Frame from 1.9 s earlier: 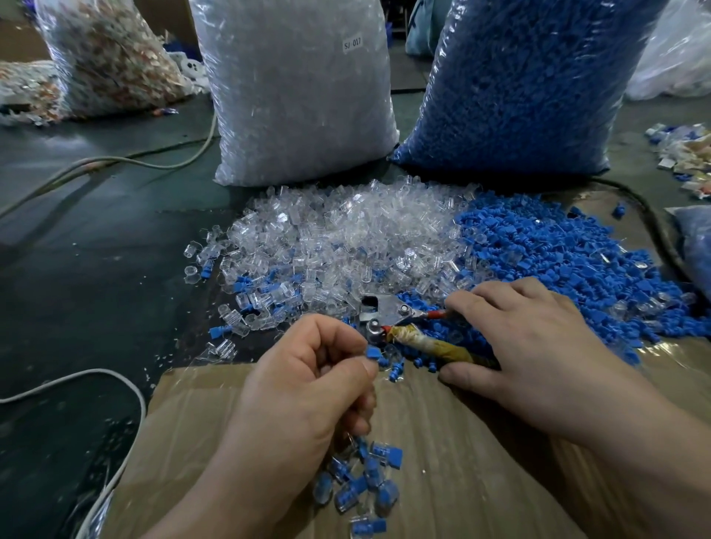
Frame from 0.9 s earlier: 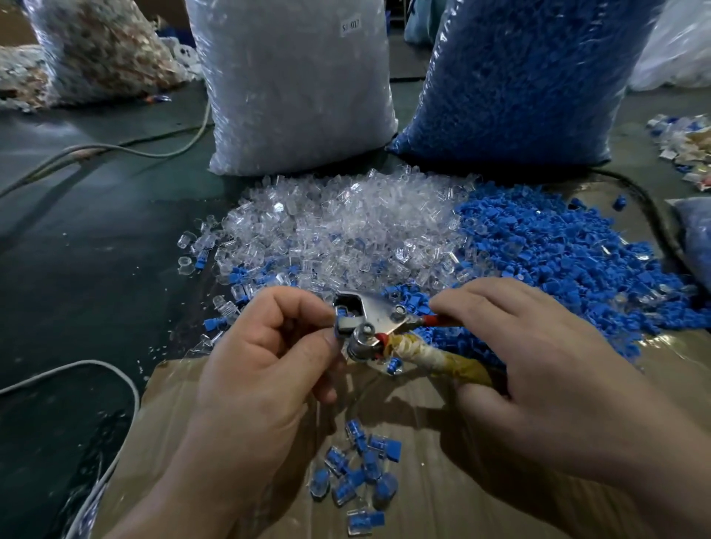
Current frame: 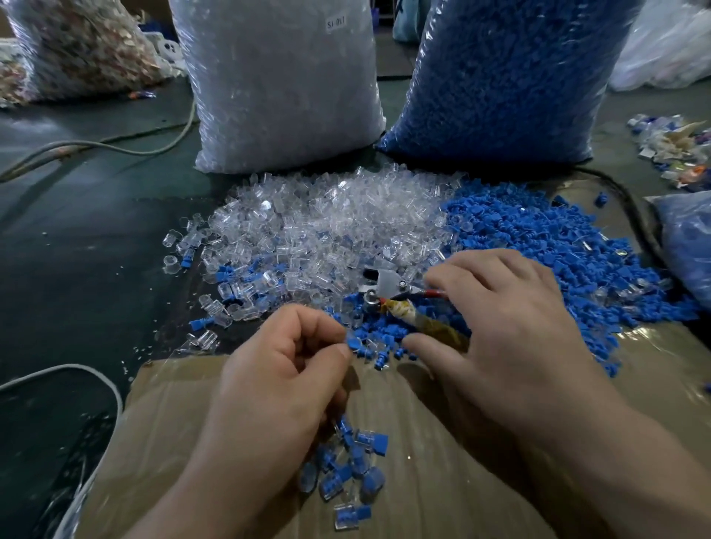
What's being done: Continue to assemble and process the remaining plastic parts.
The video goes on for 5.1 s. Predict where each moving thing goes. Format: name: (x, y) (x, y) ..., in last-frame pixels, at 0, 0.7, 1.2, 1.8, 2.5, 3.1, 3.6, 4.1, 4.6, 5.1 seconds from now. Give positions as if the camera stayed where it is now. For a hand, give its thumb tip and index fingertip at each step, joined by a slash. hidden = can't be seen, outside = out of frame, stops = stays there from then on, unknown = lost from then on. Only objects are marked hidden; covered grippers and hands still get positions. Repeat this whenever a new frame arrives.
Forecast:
small clear plastic cap: hidden hidden hidden hidden (343, 340) (347, 334) (359, 335) (355, 334) (349, 336) (342, 338)
small blue plastic insert: hidden hidden hidden hidden hidden hidden (392, 338) (375, 334) (362, 336) (350, 337)
left hand: (347, 348)/(350, 330) (374, 357)/(373, 377) (337, 413)/(319, 411) (359, 370)/(345, 345) (339, 361)/(353, 329) (352, 336)/(342, 323) (360, 350)/(355, 330) (355, 349)/(360, 326) (377, 354)/(369, 339) (351, 354)/(346, 325)
right hand: (402, 331)/(420, 289) (371, 372)/(400, 408) (364, 376)/(391, 351) (368, 347)/(380, 343) (378, 354)/(383, 346) (383, 322)/(373, 302) (397, 345)/(377, 342) (381, 334)/(366, 326) (375, 348)/(359, 336) (411, 347)/(421, 266)

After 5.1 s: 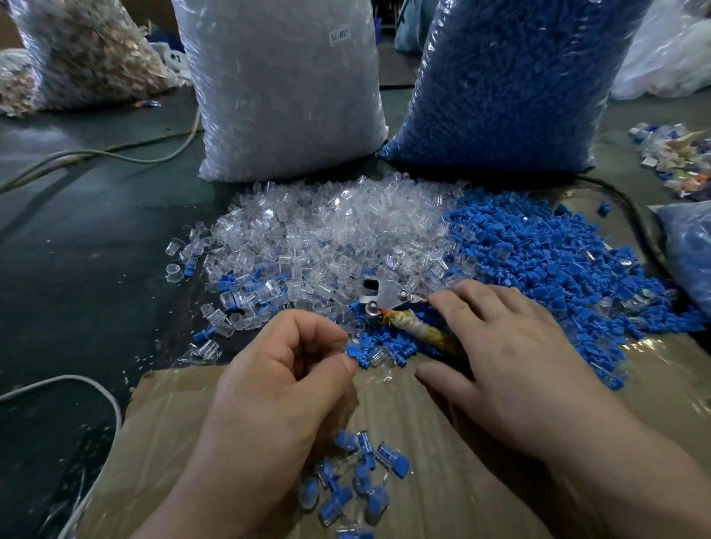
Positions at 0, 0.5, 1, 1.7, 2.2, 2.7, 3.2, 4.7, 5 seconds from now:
pliers with red and yellow-taped handles: (429, 318) (445, 284) (431, 344) (424, 357) (424, 354) (437, 321) (444, 322) stops
small clear plastic cap: (345, 350) (340, 346) (329, 330) (336, 340) (329, 339) (346, 359) (364, 354) (321, 459) (321, 459)
small blue plastic insert: (353, 349) (348, 346) (334, 332) (336, 342) (332, 340) (353, 361) (367, 356) (323, 460) (323, 460)
left hand: (355, 366)/(349, 336) (352, 366)/(341, 335) (332, 356)/(329, 333) (336, 367)/(335, 337) (336, 338)/(324, 330) (345, 368)/(346, 348) (357, 347)/(361, 338) (349, 400)/(348, 385) (342, 367)/(335, 369)
right hand: (415, 359)/(424, 277) (439, 299)/(439, 284) (423, 377)/(416, 324) (409, 391)/(406, 342) (413, 388)/(409, 344) (413, 337)/(426, 295) (379, 357)/(391, 378) (364, 358)/(384, 368) (376, 350)/(389, 361)

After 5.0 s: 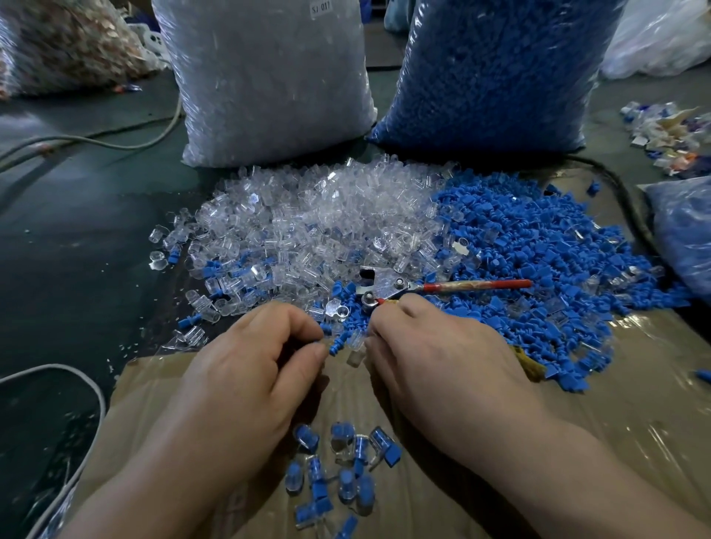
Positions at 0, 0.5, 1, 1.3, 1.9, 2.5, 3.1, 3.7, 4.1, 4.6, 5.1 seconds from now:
pliers with red and yellow-taped handles: (429, 300) (429, 300) (429, 300) (429, 300) (429, 300) (429, 300) (429, 300) (438, 258) (411, 317) (407, 330) (406, 339)
small clear plastic cap: hidden (333, 322) (338, 335) (334, 327) (349, 340) (345, 343) (326, 335) (322, 329) (309, 310) (314, 316) (316, 315)
small blue plastic insert: hidden hidden (347, 326) (352, 327) (362, 329) (355, 340) (333, 334) (329, 328) (312, 311) (316, 317) (320, 309)
left hand: (326, 349)/(319, 351) (330, 335)/(321, 313) (355, 360)/(345, 319) (345, 349)/(323, 315) (350, 364)/(354, 330) (348, 363)/(351, 322) (320, 348)/(324, 333) (318, 342)/(321, 330) (303, 323)/(310, 312) (310, 334)/(313, 310) (313, 337)/(315, 313)
right hand: (361, 331)/(375, 342) (342, 344)/(350, 358) (345, 337)/(352, 351) (371, 326)/(367, 336) (366, 334)/(355, 327) (362, 336)/(351, 338) (402, 338)/(418, 244) (434, 276)/(437, 265) (403, 348)/(400, 302) (396, 362)/(393, 306) (386, 371)/(385, 330)

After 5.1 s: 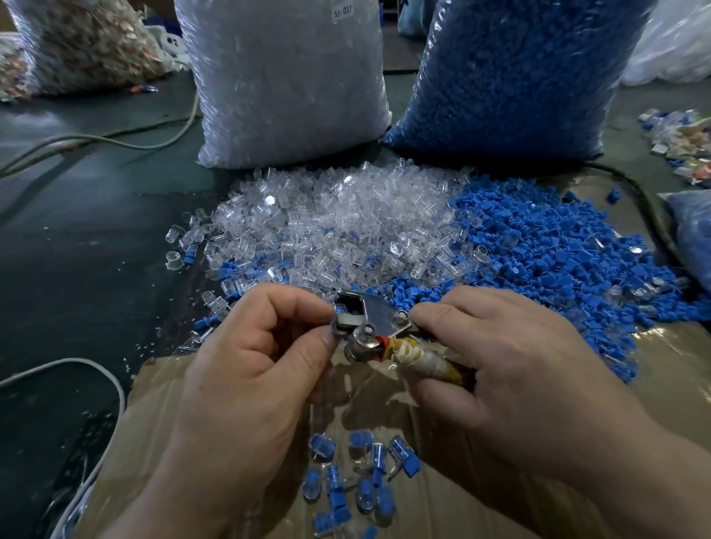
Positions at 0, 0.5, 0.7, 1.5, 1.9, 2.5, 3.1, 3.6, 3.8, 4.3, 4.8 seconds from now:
pliers with red and yellow-taped handles: (428, 347) (443, 314) (453, 311) (464, 307) stops
small clear plastic cap: (338, 320) (353, 351) (360, 355) (392, 376) (380, 398) (363, 428) stops
small blue plastic insert: (341, 315) (359, 353) (364, 350) (397, 376) (382, 395) (361, 420) stops
left hand: (336, 343)/(338, 319) (352, 362)/(355, 337) (355, 359)/(358, 333) (397, 372)/(393, 376) (365, 409)/(352, 409) (352, 363)/(330, 328) (353, 346)/(356, 335) (348, 334)/(357, 317) (345, 331)/(357, 306) (332, 335)/(345, 312) (315, 329)/(344, 304)
right hand: (408, 379)/(405, 336) (420, 343)/(433, 293) (413, 326)/(424, 303) (402, 382)/(427, 418) (375, 377)/(394, 370) (348, 366)/(366, 329) (369, 349)/(390, 353) (366, 346)/(398, 348) (376, 338)/(388, 334) (371, 330)/(385, 316) (409, 339)/(397, 316)

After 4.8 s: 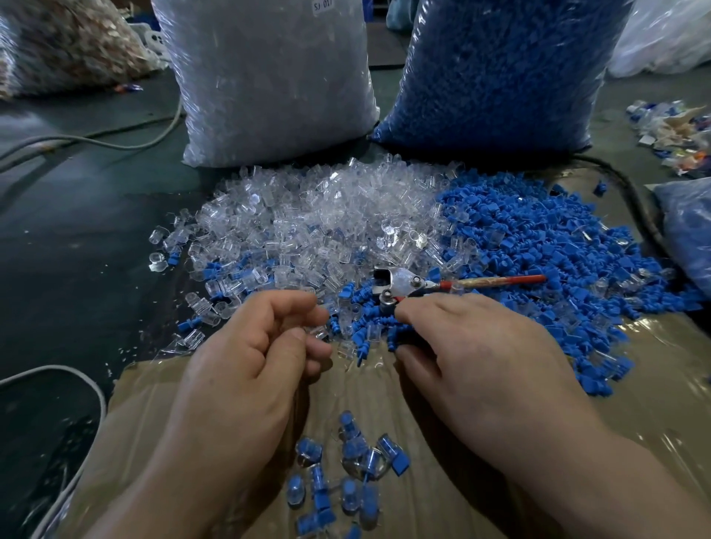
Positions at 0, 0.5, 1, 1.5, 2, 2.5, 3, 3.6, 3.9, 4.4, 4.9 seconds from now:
pliers with red and yellow-taped handles: (446, 298) (446, 298) (446, 298) (446, 298) (446, 298) (446, 298) (446, 298) (438, 304) (458, 248) (411, 330) (412, 344)
small clear plastic cap: hidden hidden (332, 327) (347, 333) (348, 341) (340, 339) (333, 337) (331, 333) (323, 331) (315, 317) (321, 327)
small blue plastic insert: hidden hidden hidden (356, 339) (353, 339) (352, 338) (340, 337) (336, 334) (329, 331) (315, 321) (322, 330)
left hand: (298, 328)/(326, 302) (308, 329)/(332, 306) (327, 344)/(327, 318) (364, 351)/(335, 325) (367, 342)/(347, 339) (342, 357)/(343, 333) (338, 352)/(328, 333) (328, 351)/(323, 329) (338, 354)/(319, 326) (309, 345)/(309, 317) (318, 349)/(319, 322)
right hand: (392, 337)/(382, 313) (395, 349)/(371, 335) (379, 330)/(365, 322) (354, 342)/(353, 335) (343, 343)/(356, 347) (356, 340)/(348, 335) (397, 337)/(403, 243) (421, 321)/(427, 264) (432, 276)/(451, 244) (411, 362)/(393, 297) (414, 382)/(389, 309)

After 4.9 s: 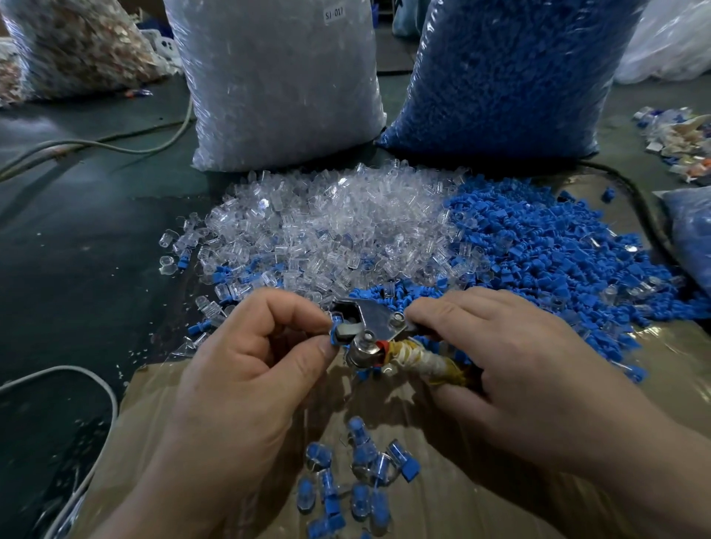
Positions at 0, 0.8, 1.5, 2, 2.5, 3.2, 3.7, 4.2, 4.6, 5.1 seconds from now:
pliers with red and yellow-taped handles: (425, 349) (437, 325) (454, 303) stops
small clear plastic cap: (334, 331) (330, 325) (364, 361) (368, 355) (348, 378) (345, 445) hidden hidden hidden hidden
small blue plastic insert: (334, 335) (331, 330) (366, 355) (360, 366) (353, 377) (349, 438) hidden hidden hidden hidden
left hand: (333, 353)/(332, 326) (332, 351)/(320, 325) (364, 373)/(361, 335) unknown
right hand: (426, 387)/(400, 314) (431, 359)/(426, 298) (368, 358)/(384, 364) (362, 365)/(394, 392) (373, 369)/(410, 397) (343, 382)/(359, 341) (361, 363)/(367, 357) (382, 344)/(370, 315) (359, 349)/(350, 326) (360, 349)/(362, 344)

